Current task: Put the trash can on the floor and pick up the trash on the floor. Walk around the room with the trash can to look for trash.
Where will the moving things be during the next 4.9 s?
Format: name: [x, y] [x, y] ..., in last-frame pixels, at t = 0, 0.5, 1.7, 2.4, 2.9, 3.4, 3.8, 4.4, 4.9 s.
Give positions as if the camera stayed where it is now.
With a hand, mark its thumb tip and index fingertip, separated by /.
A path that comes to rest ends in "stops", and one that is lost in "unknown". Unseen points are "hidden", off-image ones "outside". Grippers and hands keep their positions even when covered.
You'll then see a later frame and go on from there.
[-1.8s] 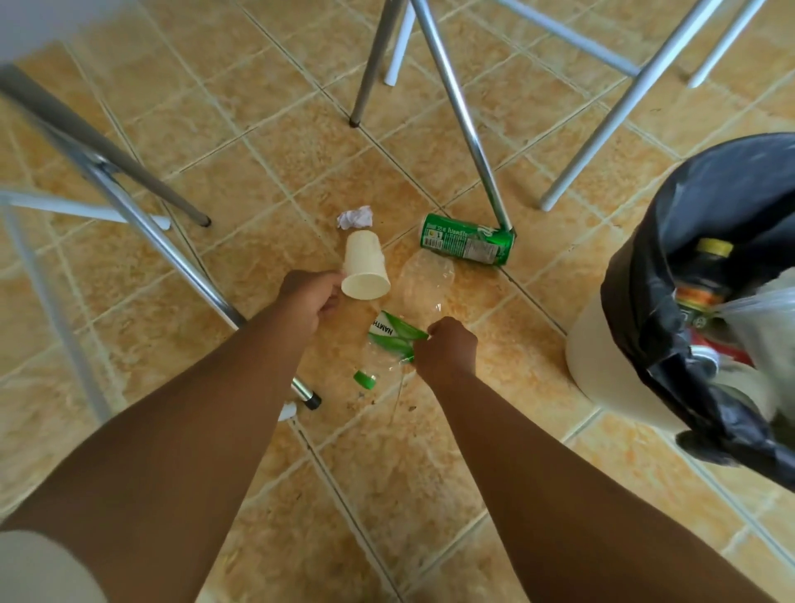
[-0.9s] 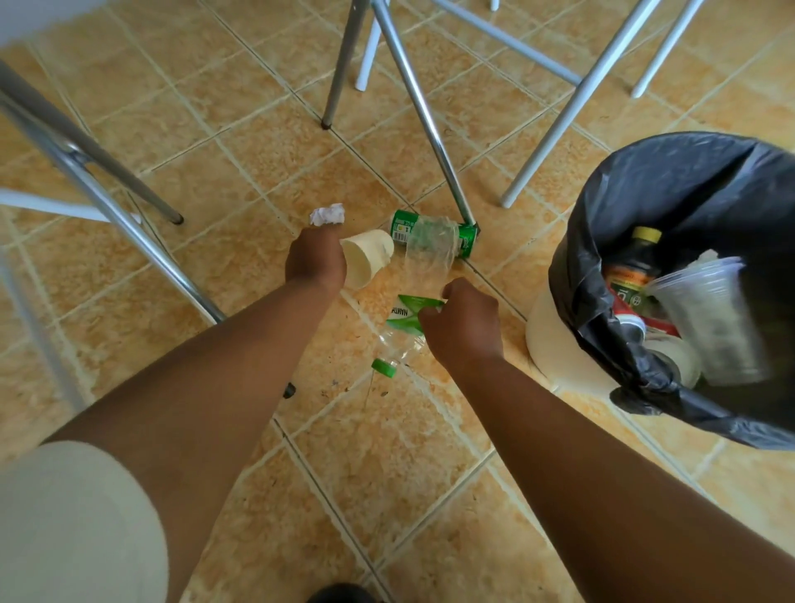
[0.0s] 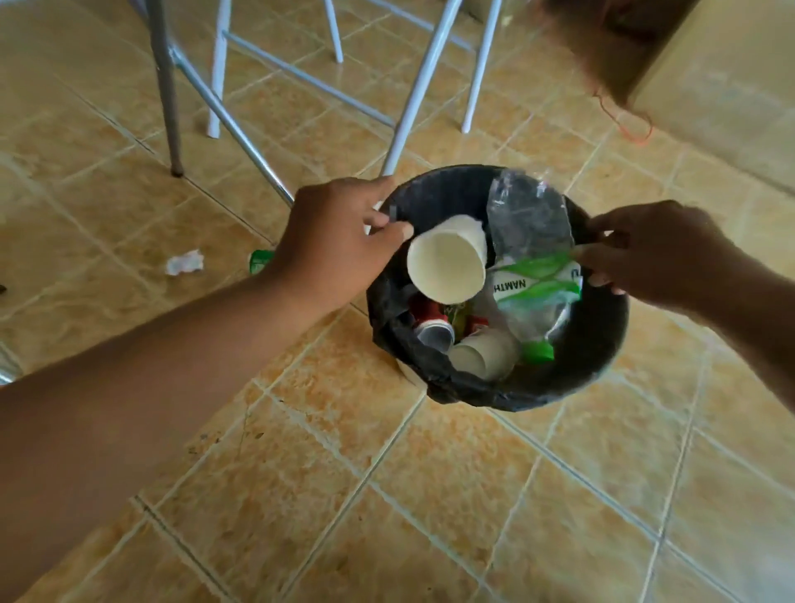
white paper cup: [448, 260] hidden [441, 268] [441, 268] [430, 264] [418, 260] [425, 254] hidden hidden
clear plastic bottle with green label: [532, 264] [522, 279] [522, 279] [522, 279] [522, 279] [542, 287] [554, 276] hidden hidden
green soda can: [263, 262] [263, 262] [259, 279] [438, 197] [501, 246] [489, 249] [500, 234] hidden hidden
crumpled white paper: [185, 262] hidden [195, 291] [396, 165] [476, 211] [414, 266] [424, 257] hidden hidden
left hand: [407, 221]/[394, 175] [216, 222]/[195, 202] [173, 297]/[180, 291] [384, 178]/[387, 162] [483, 214]/[483, 200] [382, 234]/[381, 200] [382, 226]/[389, 194] unknown
right hand: [577, 255]/[578, 245] [275, 203]/[286, 171] [260, 292]/[261, 257] [479, 177]/[477, 161] [620, 212]/[623, 199] [608, 284]/[609, 238] [632, 268]/[623, 224] unknown

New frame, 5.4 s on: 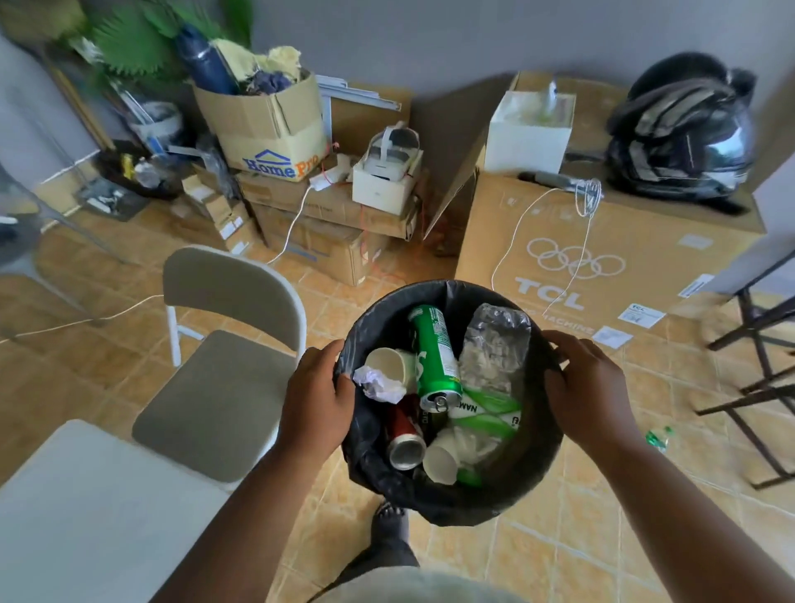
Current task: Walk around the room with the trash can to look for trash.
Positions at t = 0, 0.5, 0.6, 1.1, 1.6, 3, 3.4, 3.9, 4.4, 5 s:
white paper cup: [391, 368] [389, 241] [385, 223] [321, 176] [227, 142] outside outside outside outside [42, 529]
clear plastic bottle with green label: [489, 388] [463, 235] [456, 209] [377, 144] [271, 104] outside outside outside outside outside
green soda can: [435, 357] [424, 208] [419, 187] [343, 133] [235, 98] outside outside outside outside outside
crumpled white paper: [379, 384] [388, 234] [386, 214] [322, 160] [220, 123] outside outside outside outside [20, 515]
trash can with black liner: [450, 402] [436, 249] [432, 226] [361, 163] [261, 123] outside outside outside outside [13, 516]
left hand: [338, 372]/[339, 339] [358, 226]/[352, 206] [355, 211]/[349, 192] [294, 161]/[290, 147] [195, 125]/[187, 113] outside outside outside outside [42, 500]/[35, 529]
right hand: [561, 376]/[545, 332] [509, 212]/[494, 188] [500, 188]/[486, 165] [405, 118]/[388, 104] [292, 81]/[278, 71] outside outside outside outside outside

